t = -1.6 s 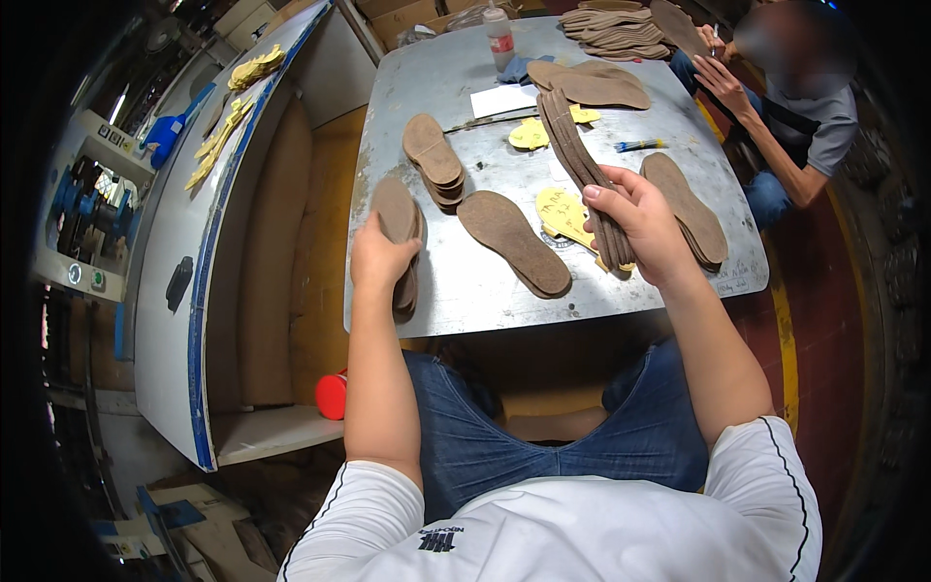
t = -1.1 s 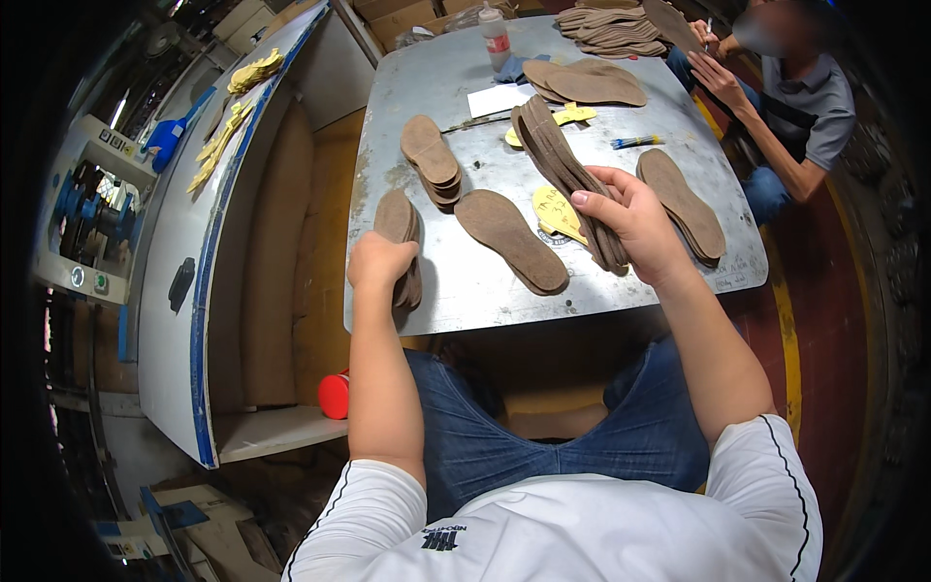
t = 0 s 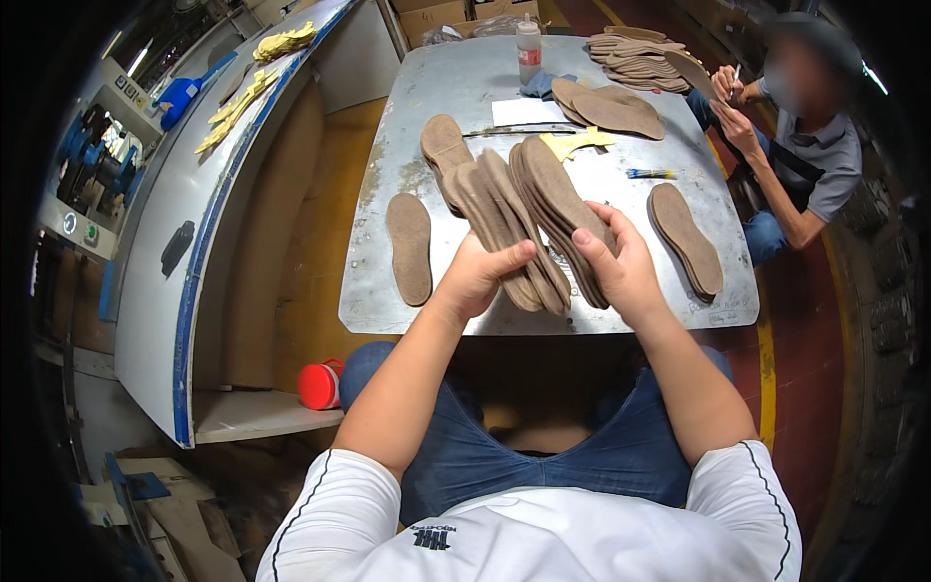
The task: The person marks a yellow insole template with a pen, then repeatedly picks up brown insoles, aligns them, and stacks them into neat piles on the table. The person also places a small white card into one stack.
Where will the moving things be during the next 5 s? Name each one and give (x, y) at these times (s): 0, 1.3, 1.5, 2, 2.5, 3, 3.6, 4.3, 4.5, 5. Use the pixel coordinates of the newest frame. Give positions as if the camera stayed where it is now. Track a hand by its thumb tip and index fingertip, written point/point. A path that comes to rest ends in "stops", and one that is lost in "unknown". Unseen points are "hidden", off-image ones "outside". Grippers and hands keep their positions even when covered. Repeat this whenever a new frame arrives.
thick stack of brown insoles: (560, 215) (529, 225) (527, 229) (547, 238) (527, 239) (593, 237) (679, 204) (726, 208) (709, 203) (539, 276)
small stack of brown insoles: (503, 233) (488, 224) (494, 231) (512, 250) hidden hidden hidden hidden hidden hidden
single brown insole: (410, 247) (410, 247) (410, 247) (410, 247) (410, 247) (410, 247) (421, 253) (521, 244) (524, 245) hidden
left hand: (524, 233)/(529, 212) (512, 211)/(512, 215) (513, 215)/(520, 224) (528, 222)/(536, 231) (550, 236)/(531, 218) (561, 237)/(544, 226) (446, 260)/(393, 232) (539, 249)/(507, 255) (540, 252)/(512, 260) (490, 219)/(537, 222)
right hand: (578, 230)/(580, 210) (530, 281)/(556, 232) (532, 281)/(555, 229) (549, 271)/(565, 225) (527, 298)/(559, 223) (602, 249)/(599, 218) (697, 181)/(659, 175) (743, 187)/(714, 173) (722, 182)/(695, 172) (543, 257)/(531, 246)

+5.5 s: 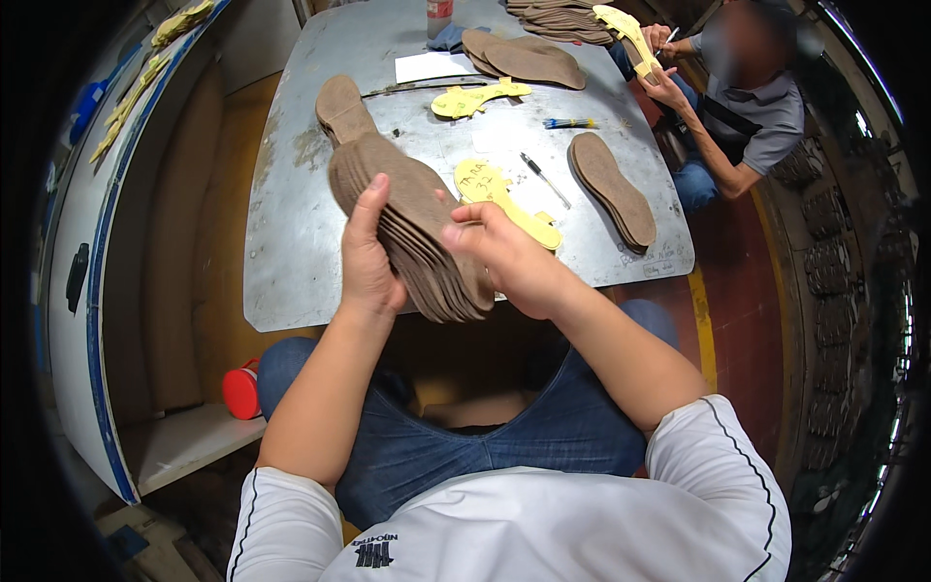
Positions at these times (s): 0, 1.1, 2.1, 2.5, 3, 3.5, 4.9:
left hand: (376, 177)/(413, 175) (397, 183)/(403, 173) (325, 179)/(405, 163) (321, 174)/(405, 160) (310, 178)/(409, 154) (311, 179)/(407, 154) (399, 188)/(411, 172)
right hand: (442, 240)/(448, 219) (426, 312)/(439, 208) (441, 280)/(445, 217) (444, 267)/(444, 214) (456, 247)/(441, 209) (460, 247)/(442, 216) (451, 252)/(443, 212)

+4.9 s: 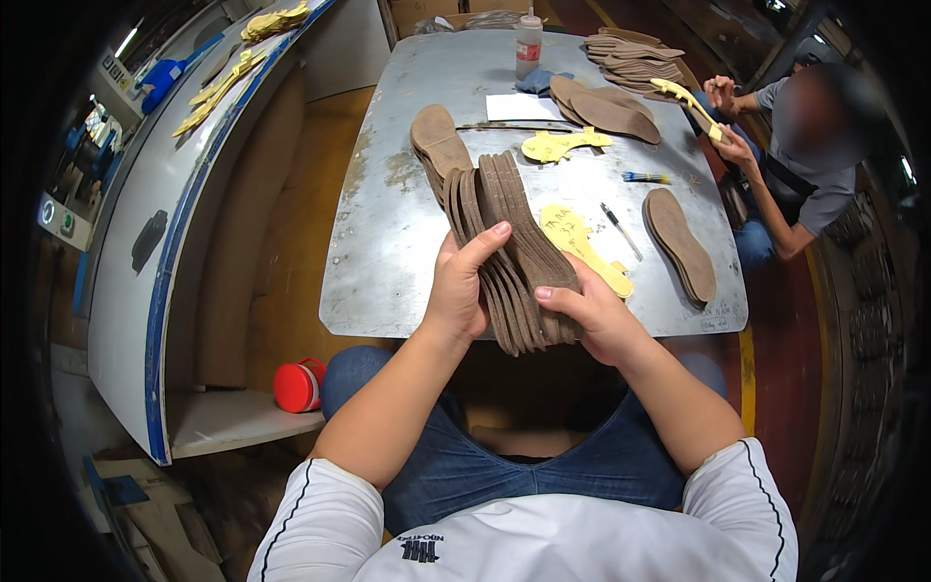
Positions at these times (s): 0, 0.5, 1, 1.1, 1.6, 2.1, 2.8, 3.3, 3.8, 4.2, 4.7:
thick stack of brown insoles: (506, 255) (506, 256) (511, 259) (515, 262) (541, 262) (549, 260) (547, 261) (545, 263) (545, 262) (538, 262) (530, 262)
left hand: (498, 225)/(507, 211) (498, 225)/(509, 211) (519, 236)/(514, 216) (519, 238)/(522, 218) (543, 256)/(521, 201) (569, 279)/(515, 196) (451, 226)/(526, 205) (447, 226)/(527, 212) (448, 225)/(527, 210) (442, 221)/(527, 216) (455, 228)/(527, 220)
right hand: (539, 289)/(531, 251) (538, 289)/(528, 253) (544, 285)/(544, 249) (552, 273)/(542, 259) (567, 262)/(520, 274) (572, 264)/(519, 282) (569, 256)/(512, 283) (567, 260)/(512, 286) (567, 260)/(511, 285) (563, 259)/(509, 280) (550, 262)/(509, 270)

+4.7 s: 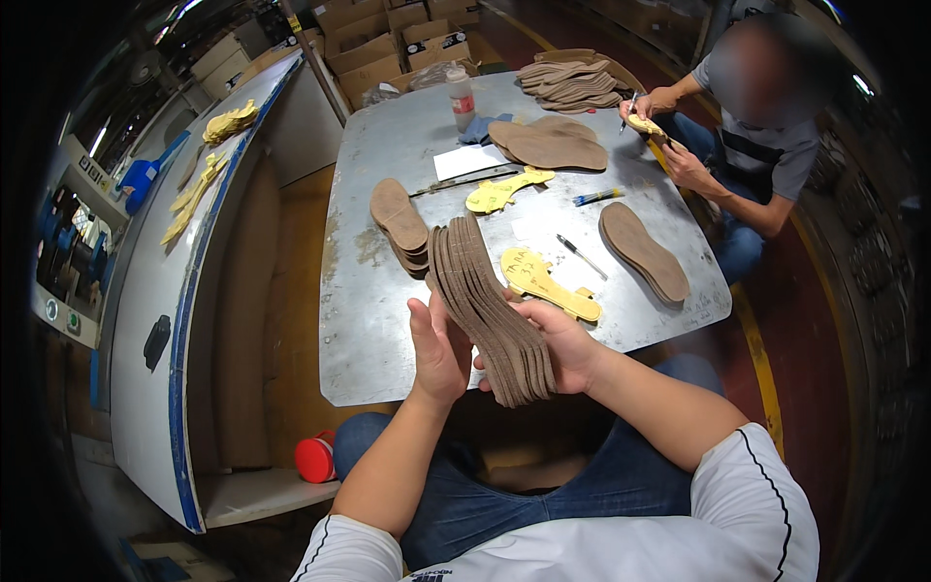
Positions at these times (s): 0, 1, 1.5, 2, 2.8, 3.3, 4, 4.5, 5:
thick stack of brown insoles: (487, 311) (367, 296) (347, 296) (343, 295) (359, 295) stops
thin pile of brown insoles: (449, 284) (475, 297) (467, 297) (494, 292) (551, 269) (474, 337) (459, 344) stops
left hand: (407, 299)/(479, 273) (348, 272)/(367, 265) (322, 278)/(335, 270) (318, 277)/(331, 271) (337, 276)/(352, 270) (335, 278)/(351, 271) (340, 273)/(353, 267) stops
right hand: (508, 307)/(474, 322) (502, 314)/(510, 292) (493, 331)/(503, 281) (545, 297)/(525, 284) (569, 294)/(564, 265) (493, 385)/(493, 332) (641, 268)/(659, 239) (648, 265)/(663, 236) (659, 248)/(664, 228)

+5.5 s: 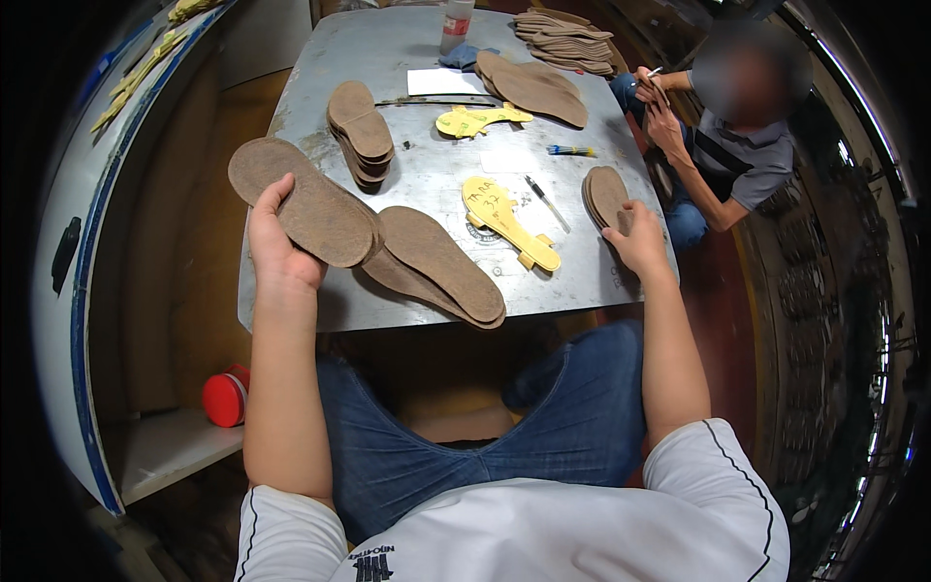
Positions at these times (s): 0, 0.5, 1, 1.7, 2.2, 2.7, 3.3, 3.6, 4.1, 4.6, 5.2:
thick stack of brown insoles: (304, 202) (307, 201) (308, 202) (309, 202) (311, 201) (354, 205) (387, 208) (402, 204) (407, 208) (406, 215) (410, 216)
left hand: (287, 173)/(301, 169) (290, 173)/(303, 169) (290, 173)/(304, 169) (290, 174)/(305, 169) (293, 172)/(307, 169) (344, 171)/(360, 173) (359, 183)/(402, 175) (370, 187)/(426, 167) (367, 205)/(447, 176) (376, 213)/(446, 184) (381, 213)/(450, 187)
right hand: (605, 234)/(625, 207) (611, 224)/(635, 205) (603, 229)/(633, 201) (601, 234)/(632, 207) (603, 216)/(633, 191) (533, 216)/(530, 204) (535, 172)/(528, 151) (519, 179)/(509, 153) (511, 189)/(513, 162) (509, 184)/(515, 164) (515, 190)/(517, 158)

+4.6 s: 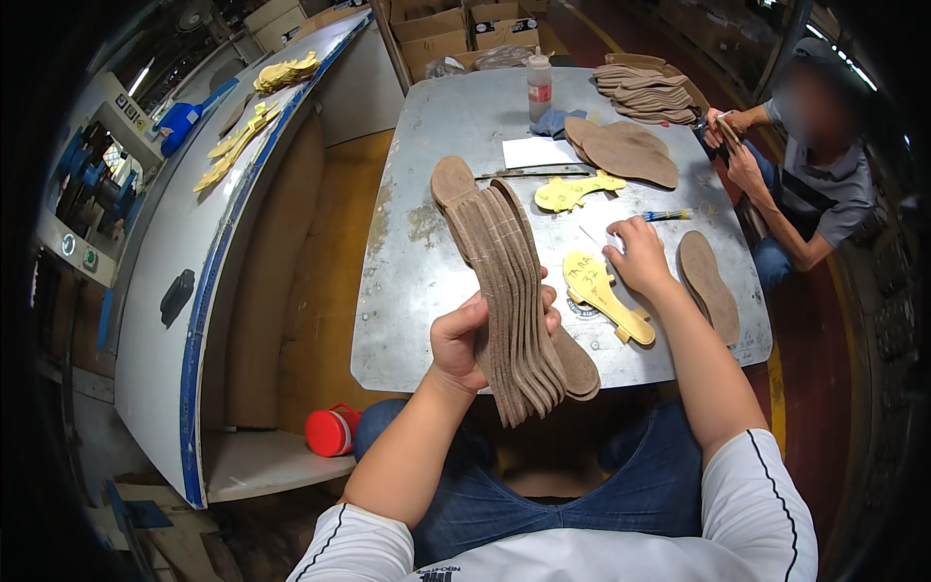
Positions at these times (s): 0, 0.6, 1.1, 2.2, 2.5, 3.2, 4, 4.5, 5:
thick stack of brown insoles: (505, 303) (508, 304) (499, 305) (484, 305) (486, 302) (484, 299) (487, 303) (514, 299) (560, 295)
small white card: (599, 230) (602, 235) (627, 223) (642, 216) (643, 217) (643, 216) (645, 222) (616, 222) (576, 241)
left hand: (477, 303)/(542, 271) (481, 304)/(545, 274) (469, 307)/(541, 271) (441, 294)/(520, 256) (449, 287)/(516, 254) (451, 287)/(515, 254) (459, 292)/(519, 264) (519, 280)/(522, 270) (532, 290)/(537, 283)
right hand: (608, 253)/(613, 232) (614, 259)/(614, 225) (625, 226)/(624, 222) (643, 219)/(638, 219) (644, 218)/(638, 219) (644, 220)/(639, 219) (644, 226)/(642, 223) (619, 242)/(608, 212) (567, 265)/(540, 285)

